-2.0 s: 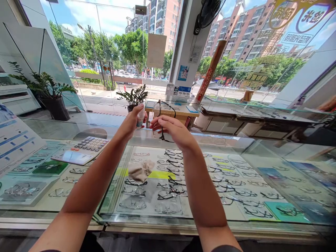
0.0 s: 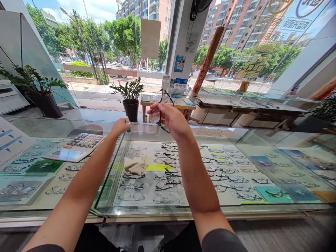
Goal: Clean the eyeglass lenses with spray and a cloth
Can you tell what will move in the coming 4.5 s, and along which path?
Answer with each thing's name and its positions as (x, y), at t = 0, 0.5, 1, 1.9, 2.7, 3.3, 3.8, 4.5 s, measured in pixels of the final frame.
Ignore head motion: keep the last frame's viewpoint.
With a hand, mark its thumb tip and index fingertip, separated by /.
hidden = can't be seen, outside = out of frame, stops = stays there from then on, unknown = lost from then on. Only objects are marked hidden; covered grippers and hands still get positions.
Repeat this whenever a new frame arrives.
black half-rim eyeglasses: (161, 109) (160, 108) (160, 108) (161, 108) (158, 109) (152, 114) stops
beige cleaning cloth: (136, 165) (136, 165) (136, 165) (137, 160) (137, 125) (140, 125) (139, 127) (148, 126)
left hand: (131, 128)/(129, 125) (130, 134)/(127, 129) (138, 125)/(132, 120) (142, 153)/(141, 153) (134, 99)/(132, 101) (141, 101)/(138, 103) (137, 93)/(139, 107) (149, 105)/(142, 116)
right hand: (156, 103)/(150, 109) (155, 101)/(149, 109) (156, 98)/(150, 108) (156, 100)/(149, 109) (153, 107)/(148, 113) (147, 112)/(143, 120) (144, 116)/(142, 122) (145, 115)/(141, 122)

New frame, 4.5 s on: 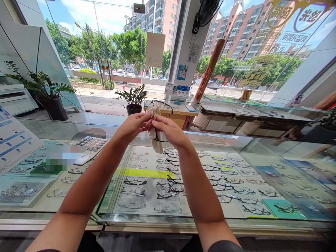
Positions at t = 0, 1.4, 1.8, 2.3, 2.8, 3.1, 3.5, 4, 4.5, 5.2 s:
beige cleaning cloth: (156, 132) (157, 128) (158, 133) (158, 129) (157, 129) (146, 134) (153, 134) (150, 128) (150, 134) (147, 135)
left hand: (155, 112)/(147, 122) (157, 117)/(150, 118) (151, 112)/(147, 117) (158, 120)/(154, 116) (159, 119)/(153, 119) (151, 114)/(144, 118) (153, 123)/(148, 118) (161, 120)/(154, 120) (152, 112)/(149, 120) (150, 107)/(148, 118)
right hand: (150, 122)/(146, 128) (152, 121)/(151, 132) (155, 123)/(154, 133) (157, 119)/(155, 129) (154, 121)/(153, 131) (153, 125)/(152, 136) (157, 122)/(156, 133) (155, 121)/(154, 132) (157, 121)/(156, 132) (153, 121)/(152, 133)

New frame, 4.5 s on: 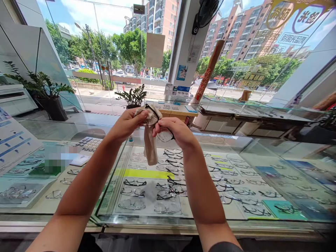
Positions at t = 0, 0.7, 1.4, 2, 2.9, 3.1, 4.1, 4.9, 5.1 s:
black half-rim eyeglasses: (159, 124) (156, 124) (157, 123) (156, 121) (162, 122) (166, 116) (164, 112) (166, 111) (168, 111)
beige cleaning cloth: (150, 135) (147, 137) (146, 137) (146, 134) (136, 130) (134, 136) (148, 135) (154, 138) (155, 137)
left hand: (151, 112)/(149, 121) (150, 108)/(147, 119) (150, 110)/(148, 120) (146, 103)/(144, 115) (154, 127)/(149, 101) (143, 118)/(143, 102) (156, 114)/(150, 113) (159, 119)/(151, 120) (158, 116)/(149, 119)
right hand: (156, 121)/(156, 133) (153, 122)/(152, 133) (154, 121)/(154, 132) (153, 118)/(153, 130) (162, 118)/(163, 131) (166, 111)/(164, 124) (161, 108)/(155, 112) (163, 107)/(157, 114) (164, 106)/(158, 114)

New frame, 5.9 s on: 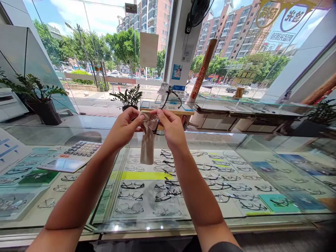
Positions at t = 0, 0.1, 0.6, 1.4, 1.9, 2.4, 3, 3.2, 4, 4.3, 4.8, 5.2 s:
beige cleaning cloth: (148, 139) (149, 140) (153, 142) (153, 143) (150, 126) (152, 128) (151, 129) (153, 128) (148, 122) (150, 125) (153, 126) (150, 124)
left hand: (151, 117)/(141, 120) (153, 119)/(143, 121) (156, 120)/(150, 121) (157, 122)/(153, 135) (156, 124)/(157, 125) (158, 130)/(156, 127) (159, 132)/(156, 134) (161, 130)/(158, 131) (155, 116)/(155, 117) (156, 116)/(155, 122) (155, 117)/(155, 124) (159, 125)/(158, 125)
right hand: (156, 109)/(150, 115) (155, 109)/(150, 115) (158, 107)/(150, 113) (158, 108)/(151, 112) (157, 107)/(148, 112) (156, 108)/(145, 116) (156, 110)/(148, 117) (158, 109)/(148, 115) (155, 110)/(144, 114) (157, 108)/(147, 116) (157, 110)/(158, 115) (154, 112)/(154, 118)

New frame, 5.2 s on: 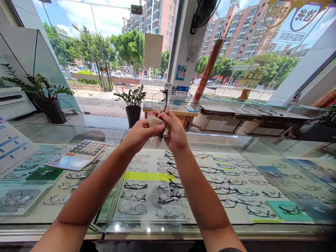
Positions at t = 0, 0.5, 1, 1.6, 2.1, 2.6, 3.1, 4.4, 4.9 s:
black half-rim eyeglasses: (162, 111) (163, 109) (162, 109) (164, 109) (162, 109) (169, 110) (174, 108) (162, 121) (151, 101)
beige cleaning cloth: (156, 125) (159, 124) (156, 123) (160, 124) (155, 125) (159, 130) (133, 147) (128, 126) (118, 122)
left hand: (166, 126)/(164, 125) (171, 132)/(165, 125) (163, 117)/(158, 127) (172, 136)/(166, 127) (169, 120)/(162, 125) (161, 124)/(162, 129) (138, 114)/(137, 120) (156, 130)/(143, 101) (145, 115)/(120, 90)
right hand: (161, 112)/(160, 118) (164, 111)/(162, 116) (162, 111)/(160, 116) (165, 110)/(163, 116) (161, 112)/(160, 118) (171, 108)/(168, 114) (177, 105)/(175, 114) (177, 110)/(170, 118) (165, 118)/(178, 94)

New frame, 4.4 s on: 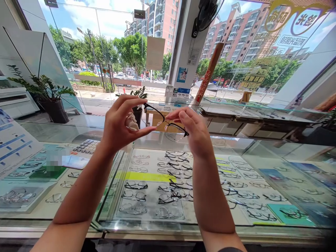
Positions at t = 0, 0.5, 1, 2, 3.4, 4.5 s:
black half-rim eyeglasses: (164, 122) (154, 102) (156, 102) (158, 104) stops
beige cleaning cloth: (131, 126) (122, 121) (125, 120) (128, 122) stops
left hand: (158, 130)/(146, 102) (148, 115)/(125, 91) (150, 115)/(130, 90) (151, 112)/(135, 98) (151, 111)/(137, 97) (152, 112)/(139, 98)
right hand: (178, 111)/(172, 118) (167, 119)/(180, 96) (169, 115)/(181, 95) (170, 114)/(181, 97) (169, 115)/(179, 102) (169, 116)/(181, 95)

